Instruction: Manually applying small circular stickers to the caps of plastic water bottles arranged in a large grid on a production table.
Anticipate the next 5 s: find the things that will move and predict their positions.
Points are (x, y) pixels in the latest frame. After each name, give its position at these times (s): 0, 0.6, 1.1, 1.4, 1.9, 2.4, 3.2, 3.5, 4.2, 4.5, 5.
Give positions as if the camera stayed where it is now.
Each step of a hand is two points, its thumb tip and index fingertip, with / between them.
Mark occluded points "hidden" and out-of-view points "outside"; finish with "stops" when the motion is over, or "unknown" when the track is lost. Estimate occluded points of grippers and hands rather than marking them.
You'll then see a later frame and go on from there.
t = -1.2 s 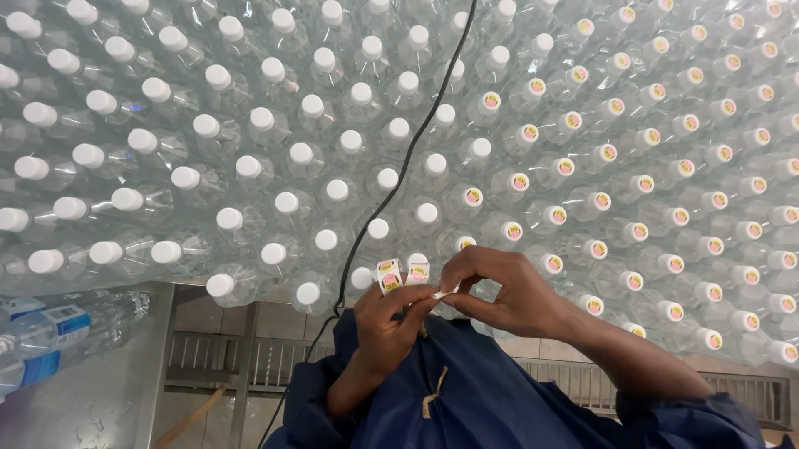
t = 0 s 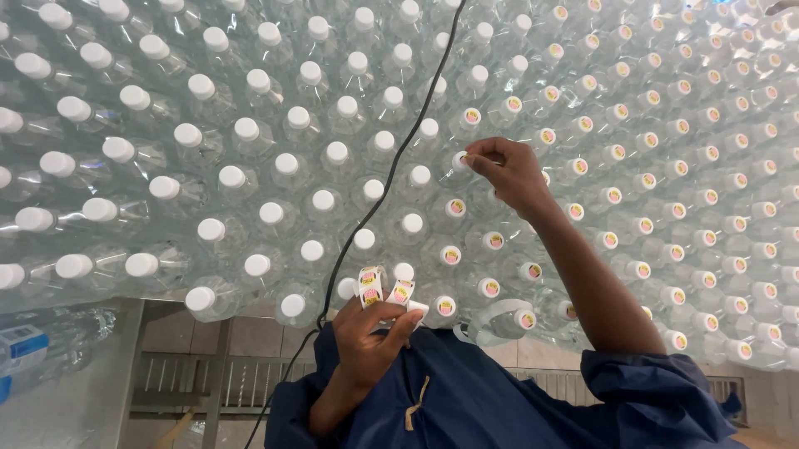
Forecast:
strip of round stickers on white backing: (387, 291) (387, 290) (387, 290) (385, 290) (387, 286) (386, 285) (378, 295) (383, 296) (398, 319) (380, 305) (380, 299)
round pink and yellow sticker: hidden hidden hidden hidden hidden (423, 302) (411, 224) stops
left hand: (417, 311)/(405, 318) (418, 312)/(405, 317) (419, 311)/(406, 318) (416, 310)/(404, 319) (415, 309)/(411, 317) (419, 306)/(414, 299) (415, 318)/(400, 322) (419, 323)/(402, 326) (426, 349)/(416, 360) (412, 325)/(401, 341) (415, 325)/(411, 314)
right hand: (469, 158)/(467, 160) (464, 158)/(467, 159) (460, 151)/(468, 166) (480, 150)/(480, 162) (429, 310)/(425, 302) (430, 306)/(423, 300) (416, 224)/(417, 224) (414, 222)/(416, 222) (425, 197)/(423, 208) (428, 354)/(412, 319) (424, 328)/(421, 322)

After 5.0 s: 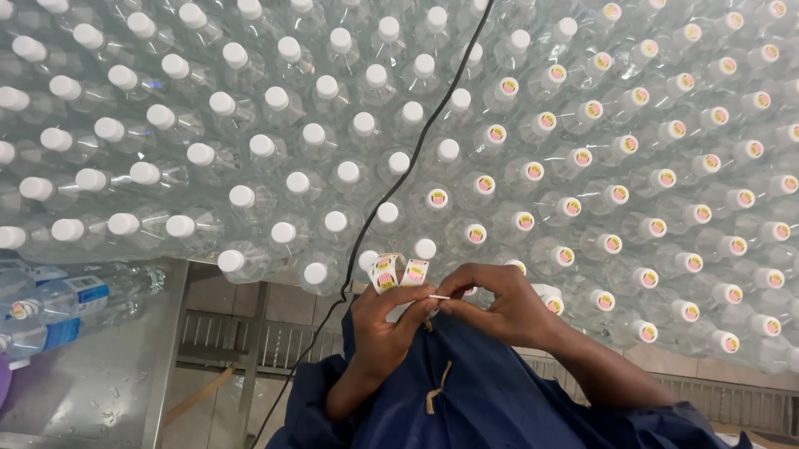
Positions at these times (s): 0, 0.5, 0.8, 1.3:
round pink and yellow sticker: (441, 297) (432, 288) (465, 161) (446, 149)
right hand: (441, 304)/(439, 298) (439, 289)/(437, 286) (466, 164)/(468, 158) (449, 148)/(451, 149)

